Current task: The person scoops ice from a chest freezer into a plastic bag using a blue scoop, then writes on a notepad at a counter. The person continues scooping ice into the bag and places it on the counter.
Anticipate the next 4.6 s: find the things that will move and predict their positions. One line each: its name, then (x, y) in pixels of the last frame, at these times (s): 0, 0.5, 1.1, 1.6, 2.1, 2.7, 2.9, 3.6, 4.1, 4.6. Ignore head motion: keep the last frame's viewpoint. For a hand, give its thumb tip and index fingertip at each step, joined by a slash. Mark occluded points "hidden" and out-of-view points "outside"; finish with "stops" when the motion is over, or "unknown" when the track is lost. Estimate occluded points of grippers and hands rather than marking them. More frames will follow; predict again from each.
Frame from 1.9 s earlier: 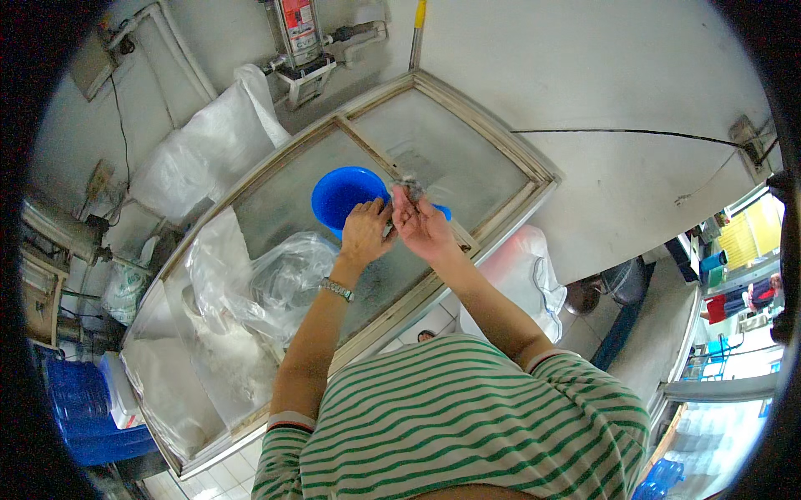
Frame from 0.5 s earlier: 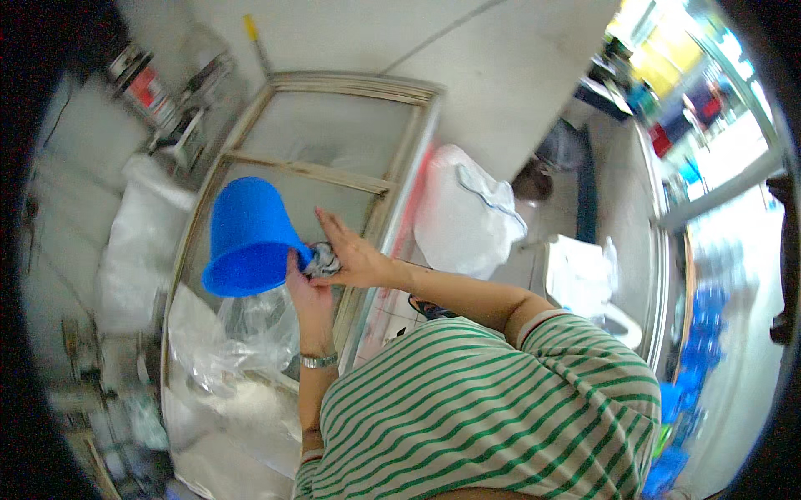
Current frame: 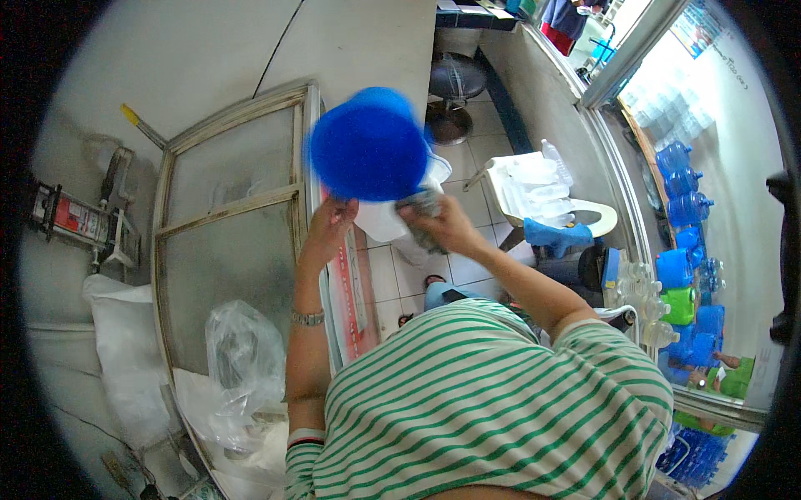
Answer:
blue plastic scoop: (369, 150) (486, 104) (362, 163) (409, 112) (412, 135) (425, 156) (415, 178) hidden hidden hidden
small gray rag: (422, 215) (506, 151) (384, 176) hidden hidden hidden hidden hidden hidden hidden
large white woven sack: (398, 222) (400, 174) (395, 149) (386, 161) (377, 165) (384, 180) (380, 181) (379, 182) (389, 173) (422, 156)
left hand: (357, 205)/(352, 199) (359, 140)/(350, 145) (351, 179)/(321, 151) (347, 199)/(317, 180) (354, 206)/(315, 176) (347, 208)/(313, 177) (351, 196)/(317, 166) (354, 193)/(324, 167) (368, 190)/(357, 174) (462, 118)/(451, 98)
right hand: (404, 215)/(405, 212) (496, 155)/(498, 150) (372, 169)/(376, 177) (432, 108)/(428, 103) (396, 144)/(396, 141) (430, 171)/(429, 168) (420, 182)/(423, 182) (412, 183)/(415, 180) (415, 207)/(414, 200) (542, 154)/(541, 139)

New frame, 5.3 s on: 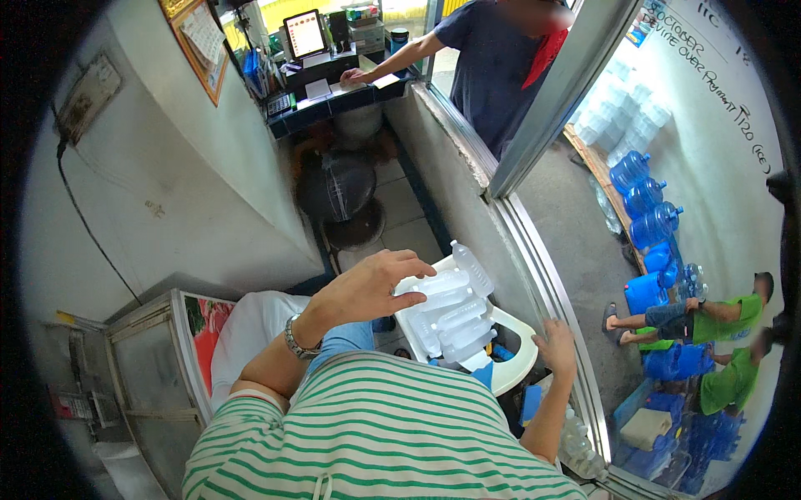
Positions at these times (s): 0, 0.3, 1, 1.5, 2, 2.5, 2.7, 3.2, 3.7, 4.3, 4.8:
bunch of coins: hidden hidden (344, 83) (344, 83) (340, 92) (350, 84) (354, 81) (365, 64) (347, 63) (329, 78) (329, 67)
black cash drawer: hidden hidden (326, 75) (326, 75) (326, 75) (326, 75) (326, 75) (332, 86) (321, 93) (322, 76) (322, 76)
left hand: (421, 299)/(431, 276) (373, 248)/(382, 227) (309, 166)/(311, 151) (299, 137)/(297, 130) (304, 118)/(303, 114) (320, 88)/(321, 88) (339, 77)/(342, 82) (347, 81)/(352, 82) (356, 95)/(358, 99) (304, 90)/(305, 92) (313, 82)/(311, 80)
right hand: (533, 340)/(547, 319) (522, 250)/(536, 216) (527, 92)/(556, 83) (358, 96)/(361, 94) (339, 100)/(345, 94) (347, 95)/(346, 96) (360, 86)/(358, 86) (371, 70)/(369, 71) (351, 69)/(349, 71) (332, 82)/(331, 86) (335, 73)/(331, 73)

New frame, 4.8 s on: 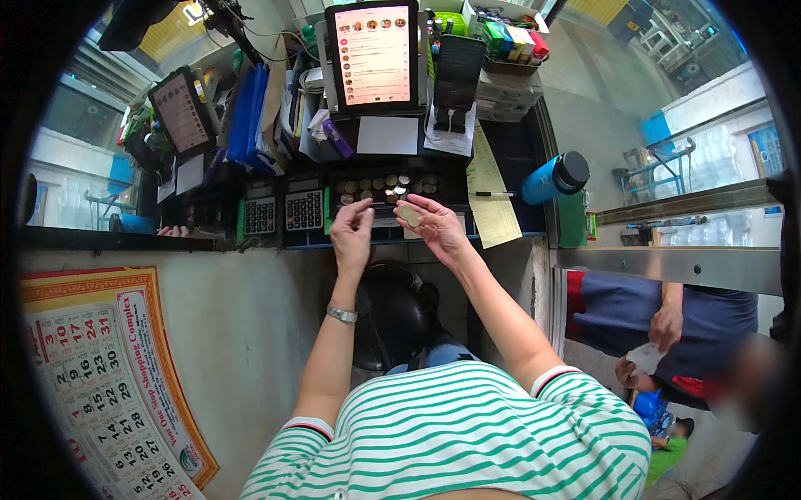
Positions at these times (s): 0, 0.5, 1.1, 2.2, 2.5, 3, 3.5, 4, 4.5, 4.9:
bunch of coins: (408, 215) (396, 232) hidden hidden hidden hidden hidden hidden hidden hidden
black cash drawer: (390, 191) (390, 191) (386, 190) (407, 163) stops
black-capped pen: (493, 194) (493, 194) (493, 194) (518, 222) (509, 224) (491, 225) (491, 230) (489, 213) (491, 205) (497, 226)
long yellow ledger sheet: (489, 190) (489, 190) (489, 190) (481, 213) (481, 210) (481, 210) (481, 210) (481, 208) (480, 208) (483, 217)
left hand: (369, 211)/(367, 201) (387, 227)/(386, 228) (355, 187)/(381, 208) (475, 256)/(479, 233) (462, 219)/(458, 187) (463, 222)/(458, 188) (463, 222)/(457, 188) stops
right hand: (417, 218)/(409, 196) (401, 233)/(402, 221) (423, 183)/(420, 177) (506, 206)/(500, 204) (493, 212)/(491, 208) (475, 216)/(475, 213) (475, 221)/(477, 218) (474, 204)/(475, 202) (475, 195)/(476, 193) (481, 215)/(483, 213)

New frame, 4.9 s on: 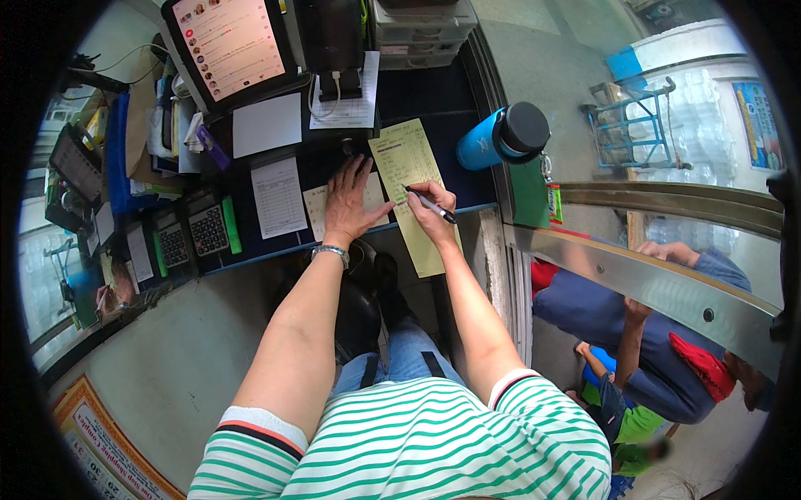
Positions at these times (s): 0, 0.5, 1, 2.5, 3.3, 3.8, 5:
black-capped pen: (431, 205) (445, 217) (460, 182) (422, 226) (400, 205) (386, 186) (384, 190)
long yellow ledger sheet: (413, 194) (413, 190) (411, 195) (424, 176) stops
white printed receipt slip: (279, 196) (279, 196) (279, 196) (279, 196) (339, 205) (369, 203) (371, 202)
left hand: (391, 203)/(369, 158) (392, 205)/(378, 162) (390, 206)/(376, 162) (388, 207)/(366, 160) (370, 256)/(356, 227) (344, 242)/(335, 197) (340, 243)/(341, 201)
right hand: (410, 192)/(412, 189) (423, 204)/(424, 199) (439, 163)/(440, 165) (411, 204)/(417, 182) (360, 210)/(370, 190) (350, 174)/(351, 176) (353, 178)/(372, 193)

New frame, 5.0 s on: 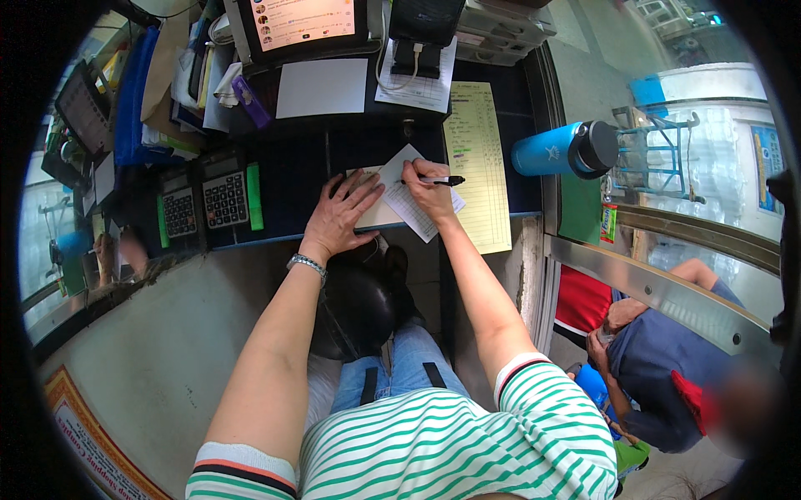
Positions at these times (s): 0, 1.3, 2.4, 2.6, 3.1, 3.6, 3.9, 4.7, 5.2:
black-capped pen: (434, 181) (436, 181) (455, 158) stops
right hand: (403, 164)/(419, 183) (409, 159)/(417, 180) (415, 147)/(419, 155) (415, 144)/(425, 162) (416, 145)/(430, 163) (412, 148)/(427, 164) (414, 147)/(430, 163) (418, 145)/(433, 161) (420, 143)/(435, 161)

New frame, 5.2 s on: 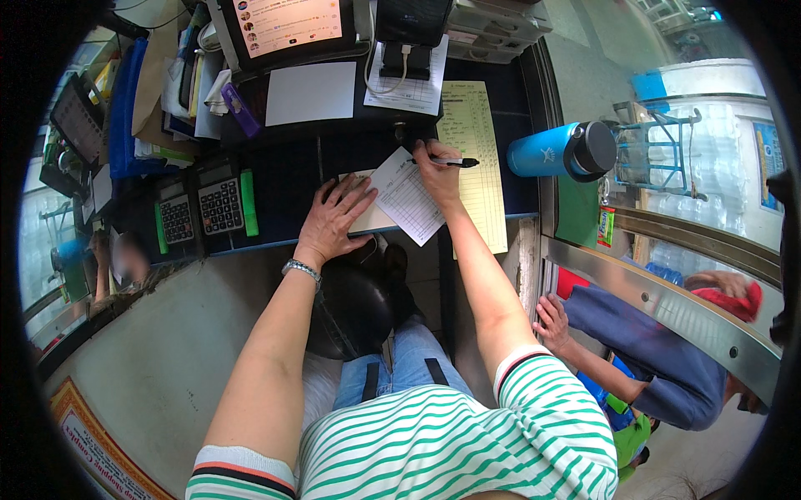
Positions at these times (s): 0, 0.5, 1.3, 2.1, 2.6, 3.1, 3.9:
black-capped pen: (446, 161) (445, 161) (467, 157) (426, 194) (428, 195) (428, 196) (436, 189)
right hand: (414, 145)/(429, 163) (415, 143)/(427, 161) (433, 137)/(434, 156) (391, 184)/(407, 200) (394, 182)/(412, 201) (395, 179)/(412, 199) (402, 174)/(417, 194)

